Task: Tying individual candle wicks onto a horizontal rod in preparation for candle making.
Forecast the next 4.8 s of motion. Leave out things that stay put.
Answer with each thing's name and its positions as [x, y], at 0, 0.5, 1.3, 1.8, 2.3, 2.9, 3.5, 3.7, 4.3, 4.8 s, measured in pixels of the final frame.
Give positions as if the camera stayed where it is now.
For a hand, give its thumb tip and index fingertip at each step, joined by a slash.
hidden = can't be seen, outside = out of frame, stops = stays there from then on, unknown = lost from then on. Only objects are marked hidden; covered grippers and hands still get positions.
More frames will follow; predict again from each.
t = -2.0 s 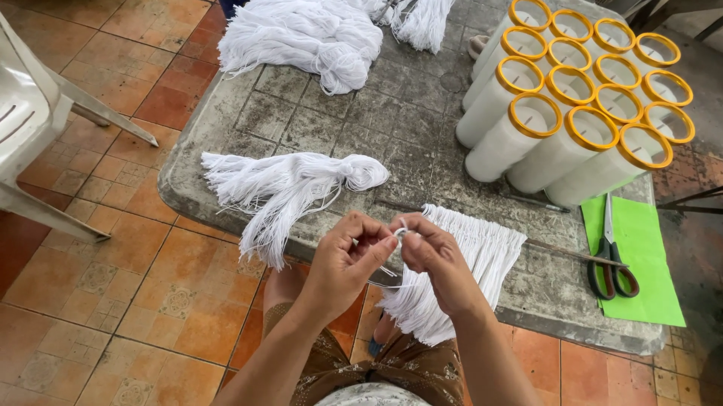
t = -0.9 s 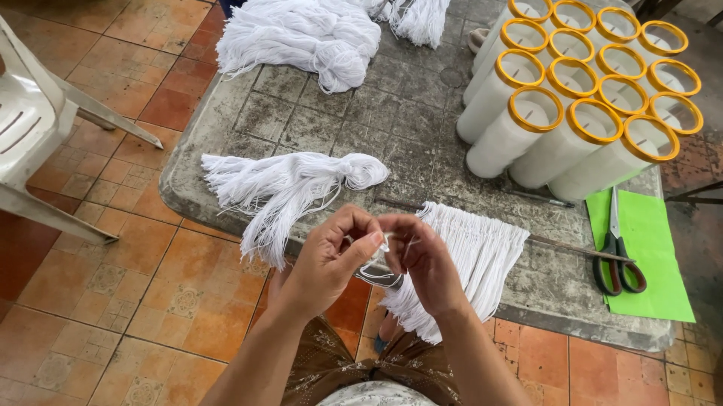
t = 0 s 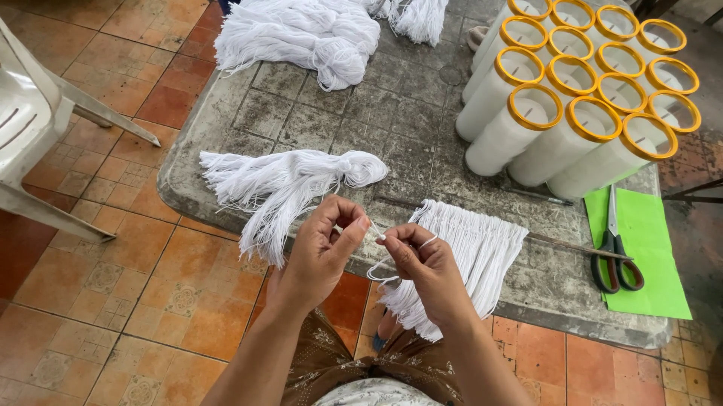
white wick string: [381, 239] [386, 263] [411, 247] [407, 244] [397, 254] [384, 248] [365, 263] [380, 314] [517, 205] [381, 234]
white wick string: hidden hidden hidden hidden hidden [354, 184] [349, 201] [339, 294] [419, 218] [353, 244]
left hand: [366, 221]/[367, 232] [385, 243]/[377, 252] [415, 266]/[400, 248] [408, 258]/[391, 239] [399, 253]/[393, 254] [339, 192]/[338, 161] [332, 188]/[335, 181] [329, 188]/[338, 180] [347, 228]/[361, 219] [337, 241]/[335, 233]
right hand: [389, 240]/[384, 242] [380, 252]/[380, 245] [429, 225]/[390, 209] [428, 221]/[385, 207] [414, 219]/[372, 219] [362, 183]/[365, 176] [373, 239]/[373, 229] [430, 371]/[432, 389] [490, 215]/[491, 211] [356, 255]/[363, 242]

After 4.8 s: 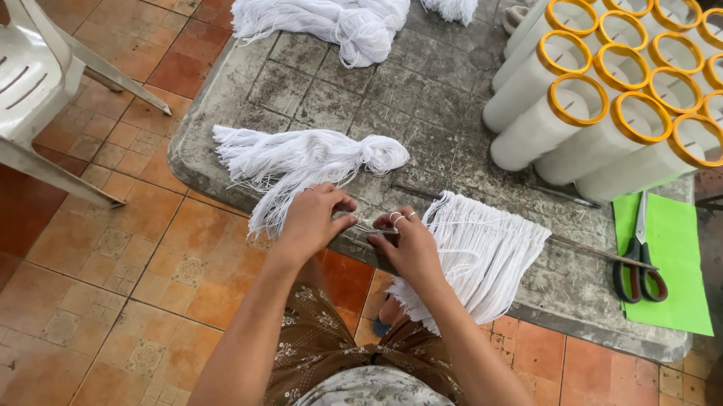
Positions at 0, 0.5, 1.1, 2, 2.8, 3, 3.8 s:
white wick string: [398, 220] [395, 215] [395, 214] [406, 221] [570, 204] [557, 211] [483, 250]
white wick string: [367, 228] [364, 223] [353, 225] [358, 225] [413, 207] [410, 222] [392, 276]
left hand: [351, 223]/[350, 216] [354, 223]/[347, 221] [332, 221]/[323, 221] [344, 210]/[358, 200] [335, 209]/[335, 214] [374, 208]/[375, 218] [425, 255]/[434, 238]
right hand: [370, 240]/[378, 226] [370, 230]/[378, 228] [370, 228]/[378, 228] [365, 238]/[367, 232] [523, 191]/[541, 189] [478, 198]/[467, 220] [434, 258]/[437, 257]

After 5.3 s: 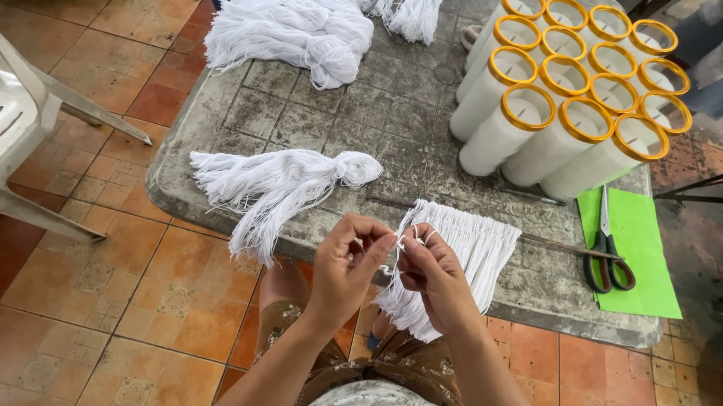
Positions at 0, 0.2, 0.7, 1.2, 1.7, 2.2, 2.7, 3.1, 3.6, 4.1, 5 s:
white wick string: [398, 246] [397, 248] [386, 244] [378, 235] [385, 236] [399, 248] [398, 245] [393, 250] hidden hidden hidden
white wick string: hidden hidden hidden hidden hidden hidden hidden hidden [358, 223] [338, 207] [381, 207]
left hand: [391, 242]/[389, 241] [379, 237]/[383, 218] [378, 233]/[378, 232] [362, 229]/[363, 226] [380, 246]/[377, 245] [398, 255]/[393, 244] [386, 250]/[382, 258] [389, 266]/[378, 266] [322, 183]/[321, 161] [311, 194]/[325, 180] [318, 216]/[330, 211]
right hand: [406, 243]/[405, 246] [404, 240]/[404, 243] [401, 240]/[389, 248] [392, 245]/[389, 241] [380, 249]/[382, 244] [424, 229]/[390, 215] [434, 227]/[398, 198] [412, 229]/[385, 222] [402, 177]/[385, 183] [349, 227]/[348, 222] [454, 194]/[456, 188]

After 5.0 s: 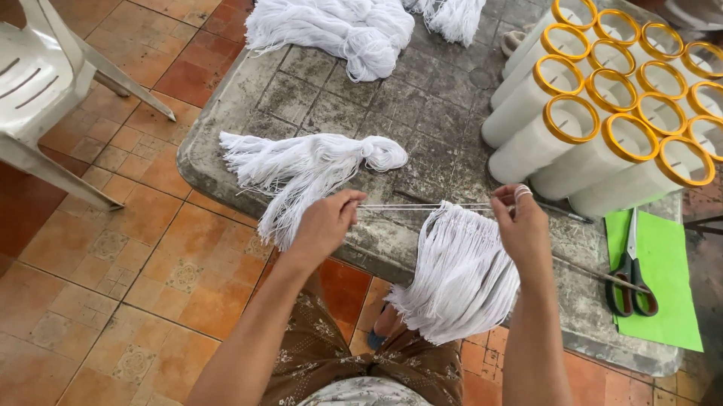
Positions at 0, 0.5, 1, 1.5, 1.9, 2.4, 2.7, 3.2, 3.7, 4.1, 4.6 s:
white wick string: [418, 206] [394, 214] [357, 214] [358, 216] [356, 227] [381, 236] [422, 231] [446, 214] [413, 229] [407, 255] [390, 276]
left hand: [355, 209]/[366, 205] [336, 212]/[335, 207] [341, 241]/[338, 240] [341, 225]/[335, 226] [349, 254]/[339, 245] [379, 244]/[365, 242] [432, 242]/[441, 212] [361, 226]/[371, 228] [394, 232]/[397, 230] [406, 276]/[409, 277] [426, 254]/[435, 238]
right hand: [494, 201]/[496, 196] [492, 190]/[465, 188] [364, 216]/[369, 212] [370, 212]/[377, 214] [370, 213]/[377, 214] [399, 242]/[389, 218] [409, 244]/[417, 230] [534, 204]/[531, 210] [405, 247]/[414, 228] [398, 248]/[394, 241] [433, 257]/[437, 250]

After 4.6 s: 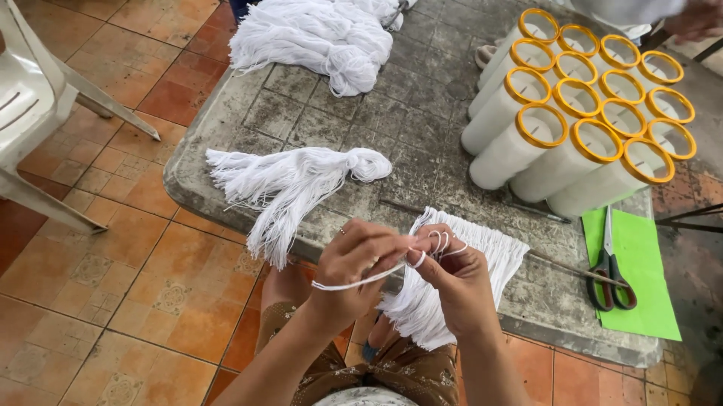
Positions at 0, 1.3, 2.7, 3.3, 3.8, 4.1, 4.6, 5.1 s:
white wick string: [371, 277] [398, 271] [406, 261] [391, 269] [389, 261] [382, 265] [375, 256] hidden
white wick string: hidden hidden hidden hidden hidden [361, 181] [352, 188] [393, 322]
left hand: [403, 254]/[410, 238] [403, 246]/[403, 246] [403, 259]/[407, 258] [381, 230]/[393, 225] [371, 233]/[368, 230] [339, 184]/[346, 180] [330, 183]/[333, 164] [345, 189]/[351, 175]
right hand: [412, 257]/[415, 251] [417, 245]/[410, 252] [428, 241]/[398, 248] [418, 228]/[389, 224] [420, 207]/[405, 215] [367, 182]/[375, 176] [358, 200]/[365, 199] [399, 269]/[392, 262]

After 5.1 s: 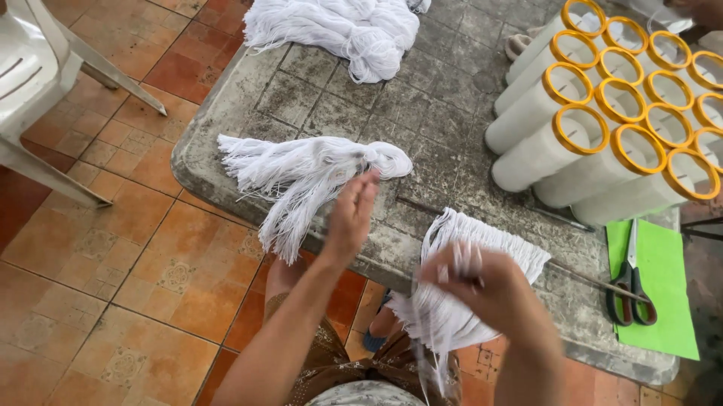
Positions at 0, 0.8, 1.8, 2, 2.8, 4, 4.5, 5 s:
white wick string: [424, 338] [424, 226] [376, 226] [384, 225] [439, 230] [427, 276] [435, 266] [400, 277]
left hand: [370, 187]/[376, 171] [350, 213]/[354, 197] [357, 226]/[348, 226] [382, 219]/[376, 219] [392, 232]/[397, 218] [427, 240]/[428, 237] [434, 287]/[436, 281] [444, 272]/[451, 252]
right hand: [431, 281]/[424, 273] [508, 222]/[516, 216] [386, 229]/[384, 206] [381, 237]/[385, 229] [525, 225]/[518, 234] [470, 245]/[451, 220] [432, 258]/[433, 255] [450, 276]/[450, 273]

